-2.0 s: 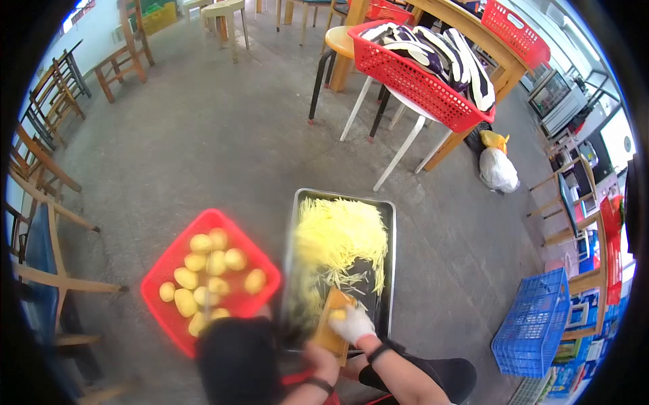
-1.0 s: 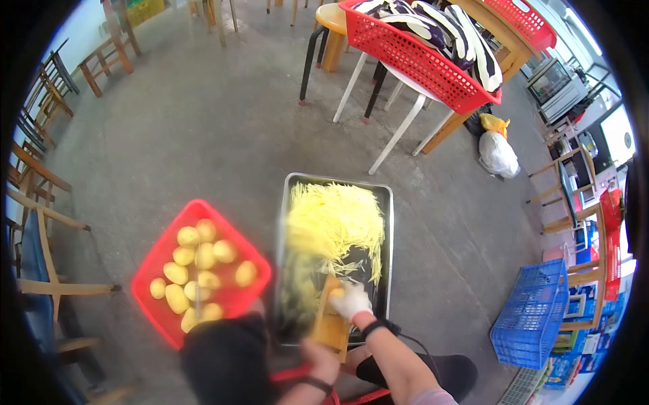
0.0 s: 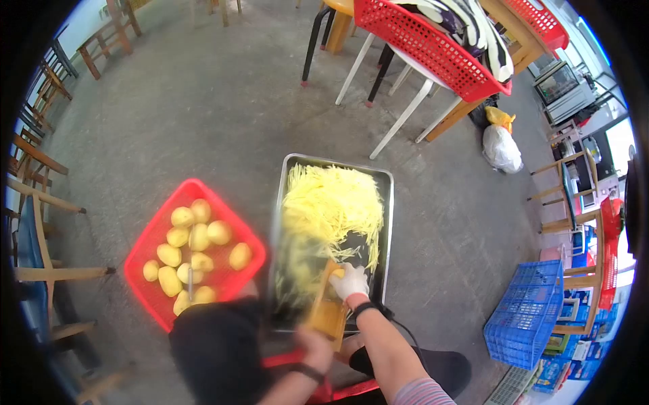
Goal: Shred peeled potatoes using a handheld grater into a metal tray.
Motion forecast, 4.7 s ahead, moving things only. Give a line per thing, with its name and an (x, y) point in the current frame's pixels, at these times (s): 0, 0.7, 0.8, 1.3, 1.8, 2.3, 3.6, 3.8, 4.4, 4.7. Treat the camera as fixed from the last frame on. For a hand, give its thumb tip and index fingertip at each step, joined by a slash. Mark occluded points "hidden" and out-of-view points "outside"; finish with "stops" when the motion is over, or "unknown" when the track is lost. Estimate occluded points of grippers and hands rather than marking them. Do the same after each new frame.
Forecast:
wooden handheld grater: (329, 304) (330, 303) (331, 297) (330, 293) (329, 298) (332, 296) (334, 292) (331, 300) (326, 298) (315, 297)
peeled potato piece: (338, 272) (338, 278) (330, 306) (330, 298) (345, 275) (337, 312) (326, 315) (341, 269) (335, 274) (317, 308)
left hand: (303, 320)/(313, 314) (301, 316)/(312, 309) (302, 317)/(312, 310) (304, 315)/(313, 308) (307, 316)/(314, 312) (306, 318)/(317, 317) (303, 317)/(312, 313) (302, 317)/(314, 312) (301, 314)/(310, 307) (292, 315)/(300, 306)
right hand: (332, 275)/(343, 266) (331, 279)/(343, 273) (322, 309)/(336, 297) (324, 301)/(337, 287) (352, 259)/(347, 259) (337, 309)/(349, 301) (327, 311)/(340, 304) (340, 267)/(350, 266) (335, 270)/(345, 269) (317, 311)/(330, 299)

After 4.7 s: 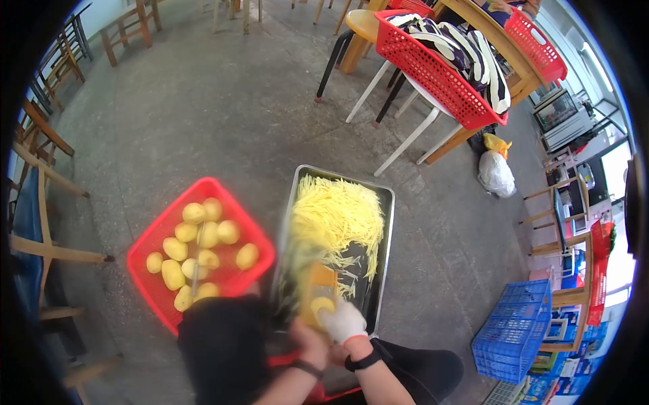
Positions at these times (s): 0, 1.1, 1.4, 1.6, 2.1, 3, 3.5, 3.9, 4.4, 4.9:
peeled potato piece: (322, 308) (321, 306) (328, 269) (324, 297) (326, 284) (331, 273) (335, 297) (328, 319) (323, 311) (322, 309)
left hand: (296, 314)/(304, 307) (298, 318)/(306, 310) (301, 312)/(309, 307) (298, 318)/(305, 312) (303, 310)/(310, 304) (304, 313)/(311, 309) (305, 318)/(310, 317) stops
right hand: (323, 310)/(334, 300) (320, 308)/(331, 299) (327, 270)/(338, 268) (321, 300)/(331, 293) (326, 286)/(337, 282) (329, 273)/(340, 272) (341, 288)/(339, 279) (329, 318)/(338, 304) (323, 312)/(330, 298) (323, 309)/(331, 304)

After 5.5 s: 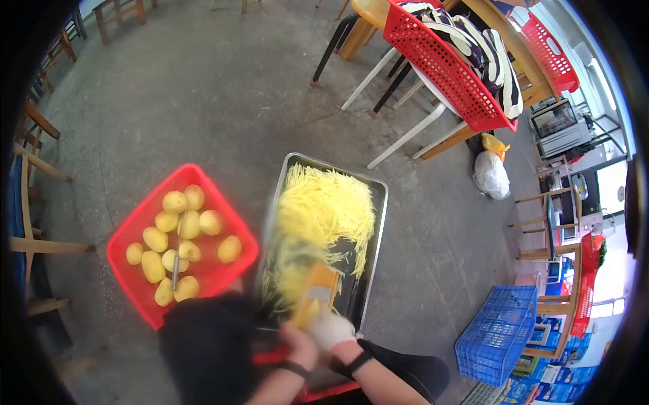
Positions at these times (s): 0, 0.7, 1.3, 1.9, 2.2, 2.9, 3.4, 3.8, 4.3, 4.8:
peeled potato piece: (313, 311) (326, 271) (325, 273) (323, 299) (329, 307) (327, 310) (322, 291) (315, 316) (326, 302) (331, 273)
right hand: (314, 312)/(325, 302) (323, 276)/(329, 276) (326, 278)/(330, 279) (323, 306)/(322, 284) (325, 307)/(331, 290) (326, 310)/(340, 292) (322, 293)/(329, 283) (316, 320)/(324, 306) (328, 303)/(332, 289) (331, 269)/(336, 263)

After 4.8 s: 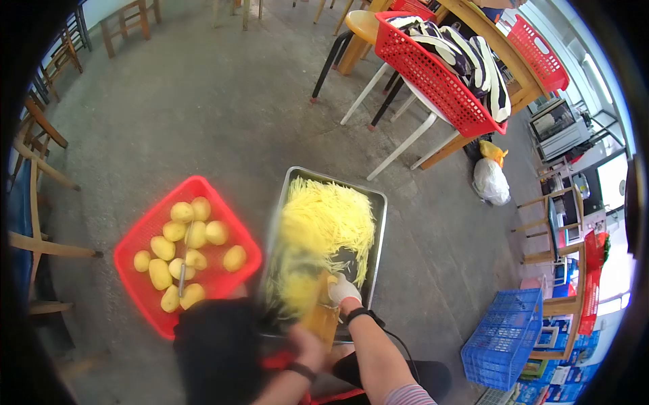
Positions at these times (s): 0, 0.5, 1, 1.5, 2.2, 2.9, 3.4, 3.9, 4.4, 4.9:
peeled potato piece: (333, 280) (324, 294) (329, 316) (340, 283) (325, 297) (322, 306) (323, 311) (329, 290) (331, 289) (322, 316)
right hand: (332, 277)/(338, 271) (321, 294)/(330, 288) (330, 317)/(338, 306) (339, 282)/(345, 278) (323, 305)/(336, 289) (319, 312)/(331, 298) (320, 317)/(333, 310) (328, 293)/(338, 284) (330, 293)/(338, 285) (321, 321)/(330, 315)

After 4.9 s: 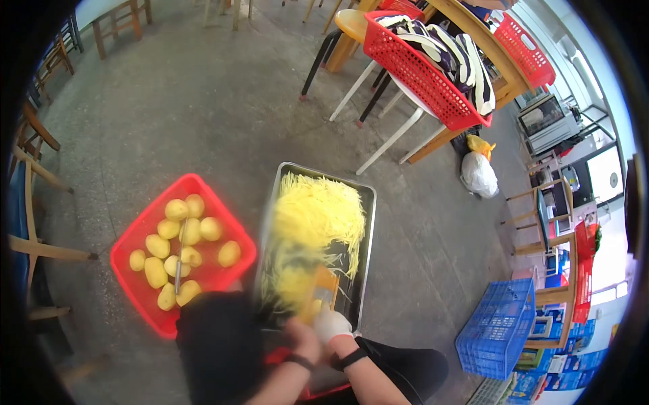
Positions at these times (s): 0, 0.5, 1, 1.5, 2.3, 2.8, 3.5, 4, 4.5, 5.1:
wooden handheld grater: (319, 299) (319, 302) (317, 303) (314, 303) (324, 301) (320, 299) (286, 330) (332, 279) (310, 317) (314, 306)
peeled potato piece: (317, 307) (320, 287) (322, 277) hidden hidden (407, 316) (428, 321) (437, 317) (346, 301) (319, 318)
left hand: (300, 314)/(305, 314) (301, 311)/(309, 305) (298, 312)/(302, 310) (295, 314)/(299, 312) (304, 309)/(306, 309) (292, 303)/(298, 297) (272, 331)/(280, 327) (325, 267)/(331, 264) (289, 324)/(303, 315) (295, 317)/(306, 312)
right hand: (317, 312)/(325, 307) (317, 289)/(322, 288) (319, 282)/(323, 280) (321, 283)/(327, 280) (340, 278)/(349, 272) (419, 311)/(416, 293) (445, 317)/(442, 296) (451, 312)/(452, 293) (354, 302)/(357, 286) (318, 324)/(328, 310)

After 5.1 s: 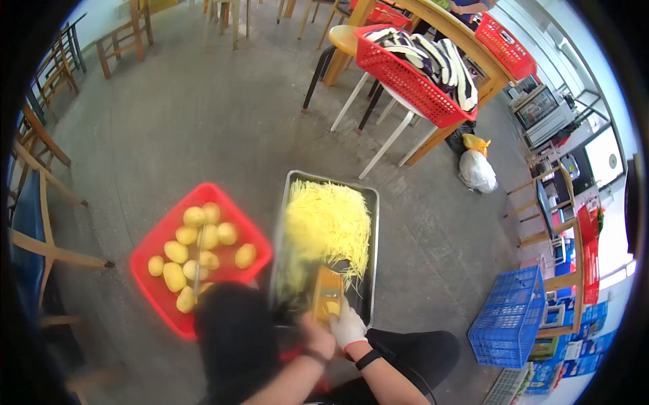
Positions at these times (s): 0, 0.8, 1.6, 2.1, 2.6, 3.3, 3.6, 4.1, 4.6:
peeled potato piece: (333, 308) (330, 288) (332, 303) (336, 279) (330, 298) (331, 300) (332, 301) (334, 294) (334, 282)
right hand: (332, 313)/(340, 301) (330, 288)/(334, 280) (331, 305)/(338, 297) (337, 280)/(339, 277) (335, 296)/(332, 294) (328, 300)/(331, 285) (329, 299)/(331, 291) (334, 299)/(339, 292) (334, 289)/(337, 289)

